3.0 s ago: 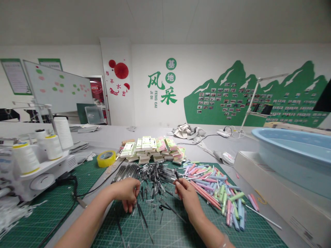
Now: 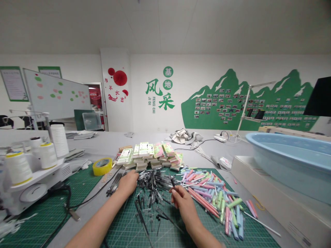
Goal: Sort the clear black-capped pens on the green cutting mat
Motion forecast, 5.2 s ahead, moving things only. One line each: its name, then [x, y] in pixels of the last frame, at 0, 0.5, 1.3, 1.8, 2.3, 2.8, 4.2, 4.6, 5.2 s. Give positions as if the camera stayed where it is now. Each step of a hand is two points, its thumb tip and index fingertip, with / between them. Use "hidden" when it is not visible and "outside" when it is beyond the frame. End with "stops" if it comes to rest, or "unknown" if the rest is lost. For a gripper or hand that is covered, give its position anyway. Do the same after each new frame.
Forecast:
clear pen with black cap: [173, 185] [173, 185] [170, 188] [172, 186] [162, 180] [165, 187] [165, 189] [165, 189] [160, 178]
left hand: [135, 180]/[137, 180] [138, 179]/[141, 178] [167, 188]/[168, 184] [166, 192]/[170, 190] [158, 176]/[157, 175] [163, 181]/[163, 178] [162, 179]/[162, 180] [163, 181]/[165, 182] [159, 177]/[163, 174]
right hand: [173, 189]/[171, 193] [173, 189]/[170, 193] [168, 194]/[166, 195] [170, 192]/[169, 195] [167, 195]/[166, 201] [166, 197]/[167, 197] [168, 191]/[165, 200] [168, 191]/[164, 200] [165, 194]/[162, 198]

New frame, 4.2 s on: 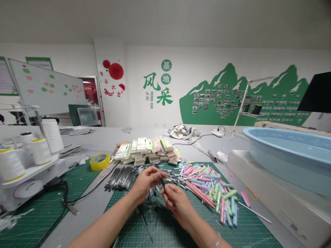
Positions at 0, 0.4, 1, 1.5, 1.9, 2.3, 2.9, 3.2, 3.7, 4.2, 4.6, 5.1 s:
clear pen with black cap: [163, 183] [163, 183] [158, 172] [121, 169] hidden hidden hidden hidden hidden hidden hidden hidden
left hand: [160, 173]/[160, 174] [162, 175]/[163, 176] [157, 171]/[161, 168] [122, 172]/[121, 172] [123, 167]/[121, 168] [127, 165]/[125, 167] [142, 173]/[143, 174] [146, 179]/[153, 176] [151, 179]/[156, 180] [159, 189]/[167, 185] [142, 169]/[146, 165] [137, 173]/[141, 172]
right hand: [166, 185]/[163, 193] [166, 185]/[163, 193] [163, 187]/[160, 191] [165, 190]/[162, 189] [149, 219]/[143, 208] unknown

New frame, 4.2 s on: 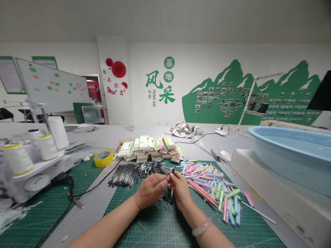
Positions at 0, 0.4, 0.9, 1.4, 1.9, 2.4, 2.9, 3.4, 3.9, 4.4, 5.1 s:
clear pen with black cap: hidden hidden hidden hidden [157, 179] [148, 168] [150, 164] [155, 168] [136, 173] hidden hidden
clear pen with black grip: hidden hidden [140, 198] [150, 195] [164, 181] [158, 180] [160, 180] [160, 181] [172, 177] stops
left hand: [161, 186]/[170, 183] [144, 167]/[148, 162] [140, 170]/[143, 169] [141, 188]/[143, 187] [161, 173]/[161, 177] [153, 162]/[155, 164] [153, 161]/[155, 164] [159, 167]/[160, 171] [140, 166]/[142, 166] [137, 170]/[139, 171] [140, 171]/[140, 172]
right hand: [169, 173]/[167, 174] [147, 214]/[146, 205] [149, 207]/[145, 207] [161, 196]/[156, 196] [163, 186]/[162, 187] [162, 183]/[157, 179] [164, 182]/[158, 179] [163, 183]/[156, 182] [171, 175]/[166, 179] stops

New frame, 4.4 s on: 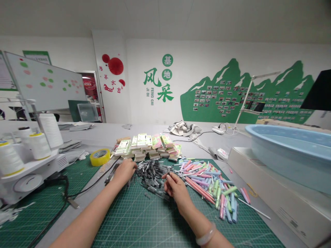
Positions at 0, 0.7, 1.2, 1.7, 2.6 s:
clear pen with black grip: [169, 176] [169, 175] [163, 175] stops
left hand: [135, 169]/[137, 170] [137, 169]/[138, 171] [157, 168]/[157, 167] [160, 173]/[160, 172] [159, 175]/[160, 174]
right hand: [168, 175]/[164, 179] [167, 175]/[163, 179] [165, 178]/[160, 175] [164, 180]/[159, 176] [163, 180]/[162, 186]

